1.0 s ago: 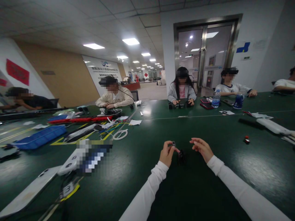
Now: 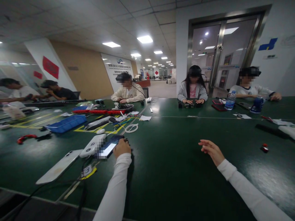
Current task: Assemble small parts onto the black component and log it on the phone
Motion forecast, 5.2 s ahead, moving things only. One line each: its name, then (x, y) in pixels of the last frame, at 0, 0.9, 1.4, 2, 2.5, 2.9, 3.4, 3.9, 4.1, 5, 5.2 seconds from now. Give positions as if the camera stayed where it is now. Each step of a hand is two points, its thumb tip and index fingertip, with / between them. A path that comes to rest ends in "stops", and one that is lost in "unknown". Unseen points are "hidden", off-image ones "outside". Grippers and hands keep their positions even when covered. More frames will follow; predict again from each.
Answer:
black component: (126, 142) (124, 145) (124, 144) (125, 144) (125, 143) (127, 144) (127, 143) (127, 143) (127, 143) (178, 153) (192, 157)
left hand: (127, 142)/(124, 141) (123, 143)/(120, 144) (123, 143)/(120, 143) (123, 142)/(119, 144) (123, 142)/(120, 144) (125, 142)/(121, 144) (126, 142)/(122, 142) (126, 142)/(124, 141) (126, 142)/(124, 140) (179, 154)/(183, 150) (192, 161)/(195, 153)

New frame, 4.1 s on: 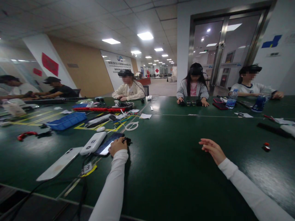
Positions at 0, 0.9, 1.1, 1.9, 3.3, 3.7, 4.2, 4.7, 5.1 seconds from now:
black component: (127, 141) (179, 152) (193, 155) (196, 151) (197, 151) stops
left hand: (126, 140)/(124, 138) (179, 152)/(183, 148) (192, 159)/(196, 151) (192, 152)/(193, 148) stops
right hand: (205, 145)/(202, 140) (204, 145)/(201, 140) (204, 146)/(201, 139) (195, 158)/(192, 144) (196, 161)/(192, 143) (196, 162)/(192, 145) (196, 161)/(192, 143) stops

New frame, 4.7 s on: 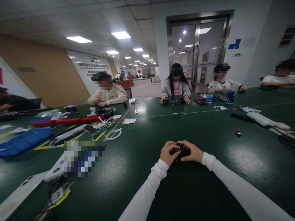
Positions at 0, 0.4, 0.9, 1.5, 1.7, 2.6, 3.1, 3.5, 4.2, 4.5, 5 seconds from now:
black component: (184, 152) (183, 153) (183, 153) (182, 153) (182, 153) (161, 146) (106, 158) (104, 159) (107, 160) stops
small metal part: (179, 149) (179, 150) (179, 150) (170, 142) (165, 140) hidden hidden (91, 159) (97, 158) stops
left hand: (179, 153)/(180, 148) (179, 154)/(179, 150) (179, 154)/(180, 150) (170, 144)/(169, 140) (165, 141)/(164, 139) (162, 145)/(162, 142) (105, 152)/(101, 153) (97, 155)/(94, 155) (103, 155)/(100, 155) stops
right hand: (183, 161)/(178, 142) (183, 162)/(177, 144) (183, 161)/(177, 144) (183, 161)/(177, 144) (183, 161)/(177, 144) (189, 146)/(184, 138) (189, 147)/(184, 139) (189, 147)/(184, 140) stops

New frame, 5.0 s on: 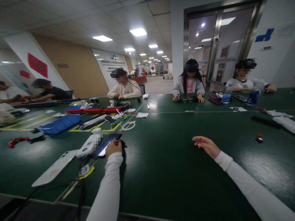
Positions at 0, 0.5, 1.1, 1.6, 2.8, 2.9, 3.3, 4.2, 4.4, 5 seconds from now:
black component: (123, 145) (123, 144) (170, 145) (192, 149) (193, 149) (193, 149) (192, 150) (189, 149) (171, 140) (125, 141)
small metal part: (116, 142) (117, 142) hidden hidden (188, 146) (187, 145) (181, 137) (188, 143) (172, 137) hidden
left hand: (120, 142)/(118, 142) (121, 142)/(119, 141) (170, 147)/(174, 143) (187, 151)/(189, 146) (188, 150)/(189, 147) (187, 149)/(188, 146) (180, 140)/(180, 137) (186, 146)/(188, 143) (170, 139)/(171, 136) (120, 139)/(118, 139)
right hand: (199, 144)/(195, 138) (199, 144)/(195, 138) (194, 154)/(189, 140) (193, 160)/(187, 140) (193, 158)/(187, 139) (193, 158)/(187, 139) (193, 158)/(187, 140) (197, 142)/(194, 135) (197, 143)/(194, 135) (197, 145)/(194, 137)

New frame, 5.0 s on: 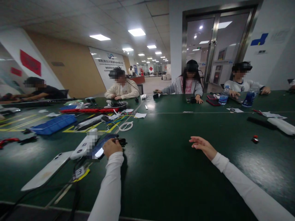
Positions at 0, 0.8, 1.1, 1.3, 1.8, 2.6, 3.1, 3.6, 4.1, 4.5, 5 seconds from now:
black component: (122, 142) (122, 143) (122, 142) (122, 142) (122, 142) (141, 136) (174, 147) (190, 153) stops
left hand: (117, 140)/(115, 140) (119, 141)/(116, 142) (119, 141)/(116, 142) (119, 141)/(115, 142) (120, 140)/(116, 141) (140, 140)/(137, 136) (174, 149)/(173, 142) (186, 158)/(187, 148) (186, 156)/(186, 150) stops
right hand: (195, 146)/(192, 138) (195, 146)/(192, 138) (195, 146)/(192, 138) (195, 146)/(192, 138) (195, 146)/(192, 138) (194, 146)/(191, 139) (192, 150)/(188, 140) (191, 163)/(185, 142) stops

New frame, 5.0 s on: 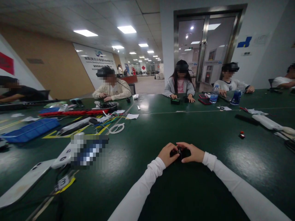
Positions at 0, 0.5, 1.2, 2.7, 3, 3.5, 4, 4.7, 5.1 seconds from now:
black component: (184, 153) (184, 153) (182, 154) (128, 140) (110, 150) (111, 149) stops
small metal part: (178, 150) (179, 151) (169, 139) hidden hidden hidden hidden hidden hidden
left hand: (178, 155)/(178, 152) (178, 154)/(178, 151) (168, 142)/(167, 140) (128, 140)/(125, 139) (107, 145)/(102, 147) (103, 146)/(101, 147) (107, 147)/(104, 148) (109, 146)/(106, 147) (110, 146)/(107, 146)
right hand: (184, 163)/(178, 143) (184, 162)/(178, 143) (184, 163)/(177, 144) (190, 145)/(187, 138) stops

